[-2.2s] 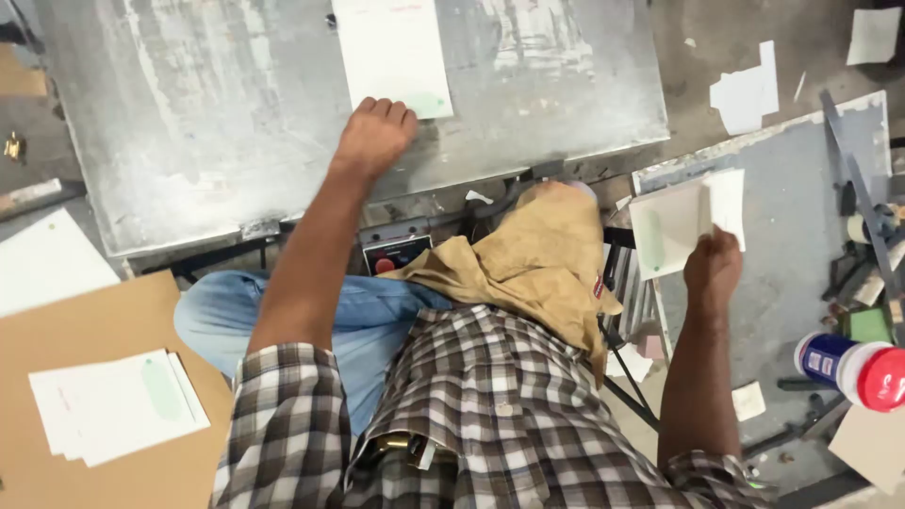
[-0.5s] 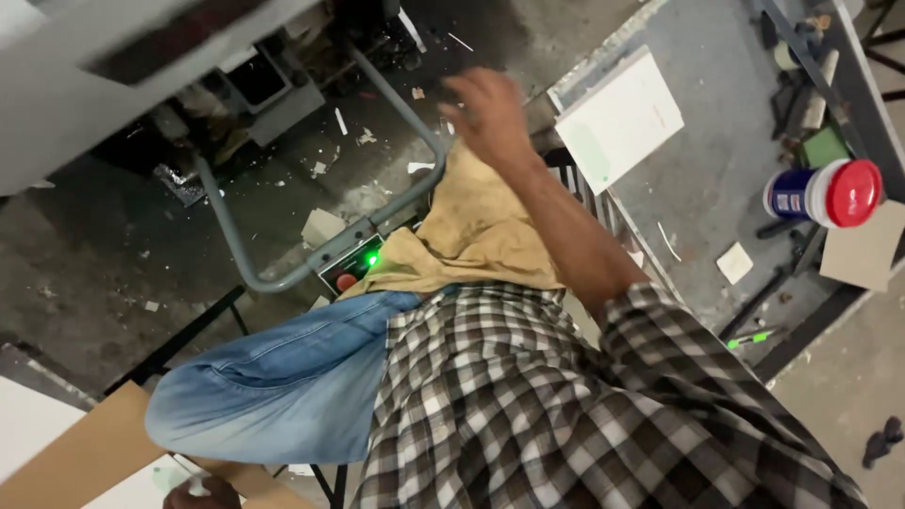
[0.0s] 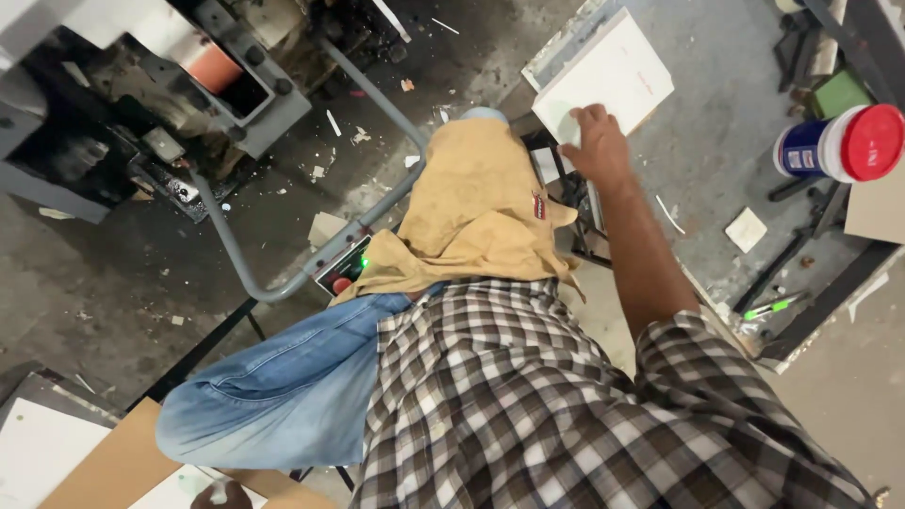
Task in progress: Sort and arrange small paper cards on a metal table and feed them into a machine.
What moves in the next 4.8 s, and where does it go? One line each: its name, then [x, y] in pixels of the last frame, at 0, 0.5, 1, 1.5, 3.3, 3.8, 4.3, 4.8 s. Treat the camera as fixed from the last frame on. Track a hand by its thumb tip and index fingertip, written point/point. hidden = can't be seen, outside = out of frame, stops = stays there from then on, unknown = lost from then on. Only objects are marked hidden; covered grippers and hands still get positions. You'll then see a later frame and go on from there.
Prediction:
white printed paper card: hidden hidden hidden [220, 73] [161, 496] outside outside outside
white printed paper card: [608, 82] [603, 92] [586, 126] [608, 92] hidden hidden hidden [124, 27]
right hand: [561, 153]/[574, 113] [576, 148]/[577, 116] [583, 155]/[578, 141] [605, 125]/[600, 108] unknown

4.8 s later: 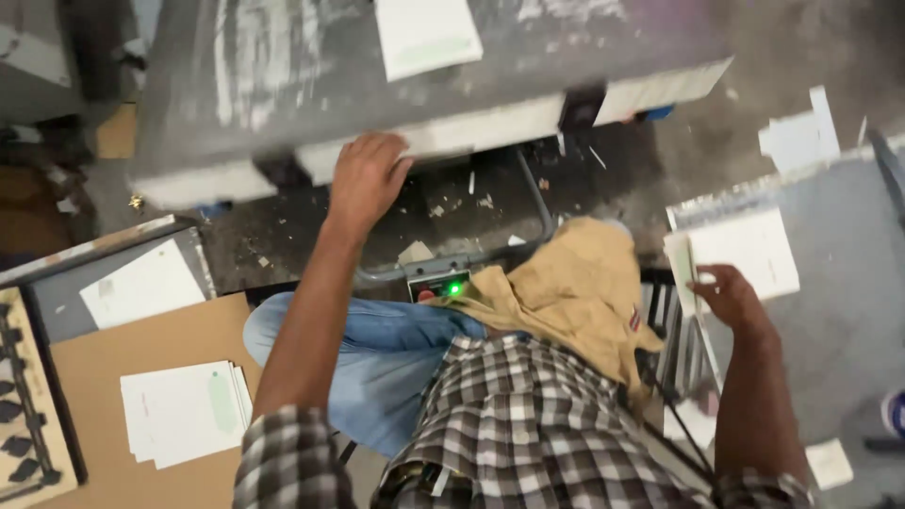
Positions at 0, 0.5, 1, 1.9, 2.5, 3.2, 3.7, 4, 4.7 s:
white printed paper card: [427, 25] [446, 75] [197, 249] [220, 439] stops
white printed paper card: [738, 259] [764, 205] [454, 135] [569, 154] [759, 281] [781, 273] [675, 130] [488, 165] [496, 129]
left hand: [406, 162]/[403, 143] [439, 139]/[441, 135] [163, 312]/[173, 310] [442, 174]/[410, 119] [684, 253]/[704, 245] [699, 234]/[709, 220] [543, 212]/[544, 186] [434, 298]/[438, 283] [449, 309]/[445, 294]
right hand: [689, 283]/[700, 267] [734, 231]/[738, 217] [480, 195]/[464, 177] [653, 155]/[651, 137] [794, 309]/[798, 298] [800, 305]/[810, 290] [713, 167]/[709, 153] [534, 197]/[518, 181] [526, 190]/[510, 165]

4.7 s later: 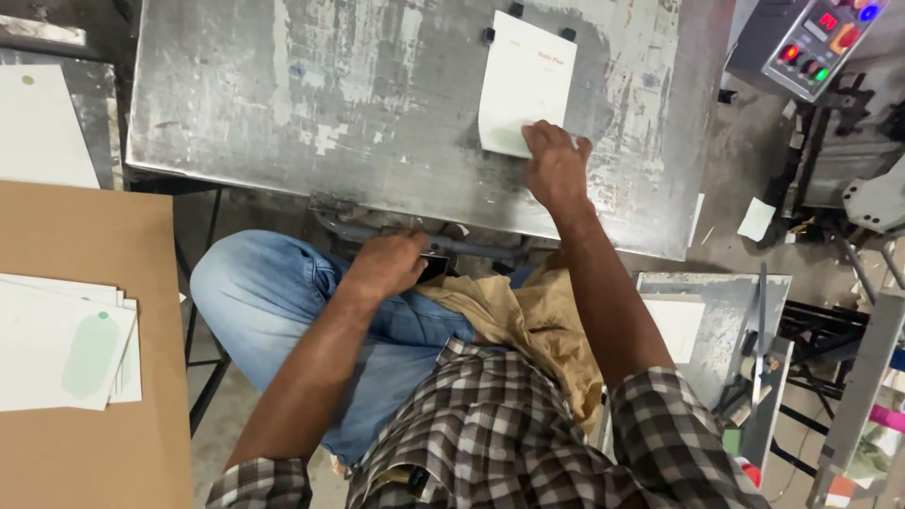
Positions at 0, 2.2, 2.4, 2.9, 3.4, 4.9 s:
white printed paper card: [527, 85] hidden hidden [507, 101] [395, 134] hidden
white printed paper card: [672, 328] [672, 328] [704, 326] [719, 322] [575, 135] hidden
left hand: [423, 265]/[421, 247] [339, 273]/[346, 260] [448, 244]/[450, 230] [491, 164]/[505, 140] [366, 197]/[386, 173] unknown
right hand: [535, 161]/[528, 129] [558, 305]/[574, 292] [627, 321]/[633, 309] [697, 337]/[698, 327] [566, 196]/[552, 169] [547, 302]/[573, 290]

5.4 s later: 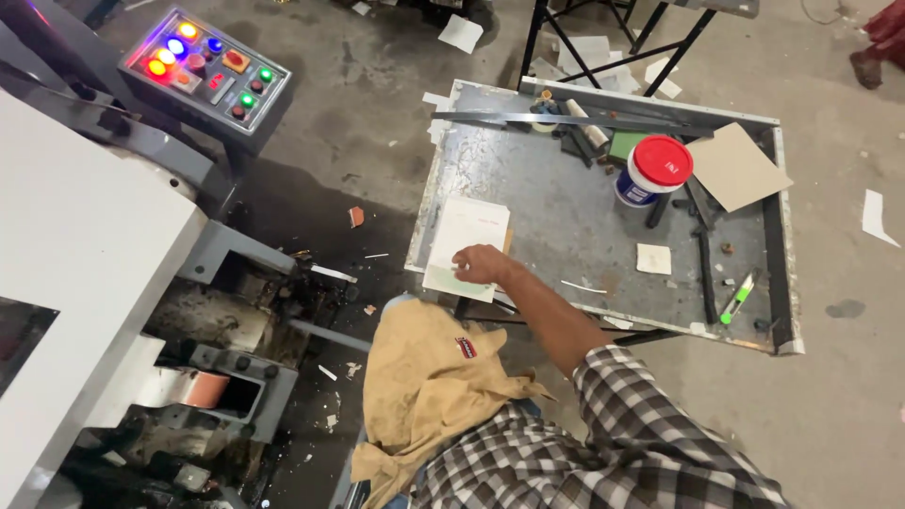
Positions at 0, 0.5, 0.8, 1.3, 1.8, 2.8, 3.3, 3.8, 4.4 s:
white printed paper card: hidden hidden [117, 355] [180, 369] outside hidden hidden hidden outside
white printed paper card: [467, 246] [456, 248] [464, 225] [345, 216] [132, 418] hidden hidden hidden [86, 346]
white printed paper card: hidden hidden hidden [465, 234] [465, 234] [465, 234] [465, 234] [453, 221] [452, 217]
right hand: [458, 281]/[456, 267] [459, 280]/[451, 269] [495, 235]/[484, 226] [430, 206]/[417, 198] [250, 372]/[224, 378] [316, 289]/[308, 282] [468, 266]/[465, 234] [458, 262]/[456, 230] [478, 227]/[467, 218]

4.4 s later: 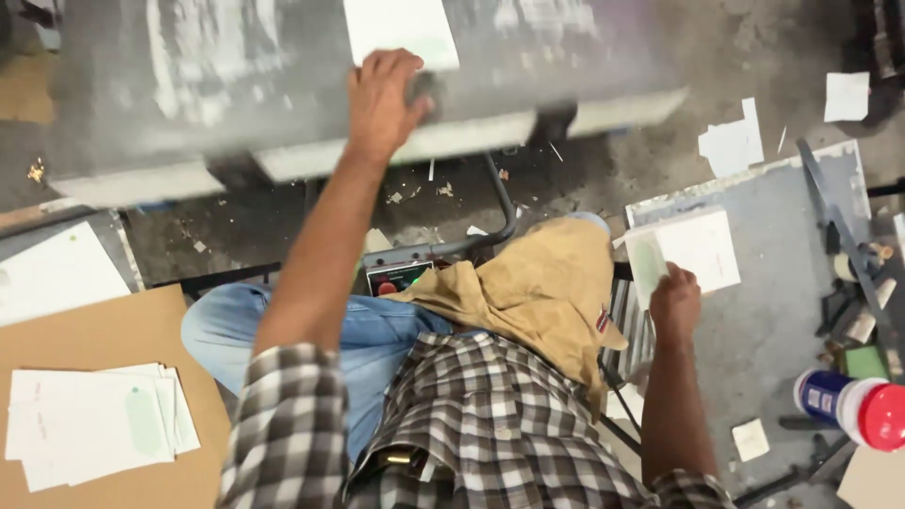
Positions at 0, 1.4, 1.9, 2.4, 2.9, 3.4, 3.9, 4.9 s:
white printed paper card: [400, 21] [63, 423] [73, 422] [83, 421] [83, 421] [83, 421] [83, 421] hidden
white printed paper card: [684, 256] [366, 94] hidden hidden hidden hidden [386, 56] [10, 369]
white printed paper card: hidden [654, 236] [654, 236] [654, 236] [665, 238] [668, 243] [696, 215] [360, 60]
left hand: [425, 107]/[416, 72] [132, 434]/[115, 425] unknown
right hand: [668, 278]/[667, 262] [396, 153]/[399, 112] [563, 147]/[567, 132] [596, 275]/[625, 251] [621, 275]/[637, 254] [650, 276]/[650, 259] [710, 240]/[709, 230] [421, 118]/[401, 102]

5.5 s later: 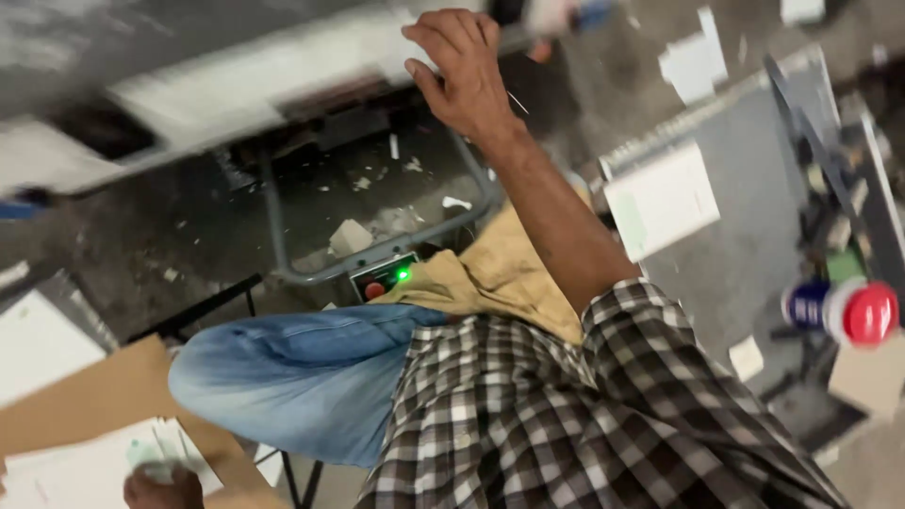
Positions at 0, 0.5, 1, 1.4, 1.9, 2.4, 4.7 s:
white printed paper card: [92, 474] [112, 488] [112, 488] [112, 488] [112, 488] [112, 488] hidden
white printed paper card: hidden hidden hidden hidden [357, 65] [294, 132] [106, 448]
white printed paper card: [662, 201] [662, 201] [668, 189] [670, 186] [683, 191] [487, 52] hidden
right hand: [412, 67]/[411, 32] [606, 214]/[643, 182] [623, 233]/[642, 205] [641, 228]/[643, 207] [681, 224]/[674, 210] [539, 123]/[517, 100] [623, 220]/[634, 200]

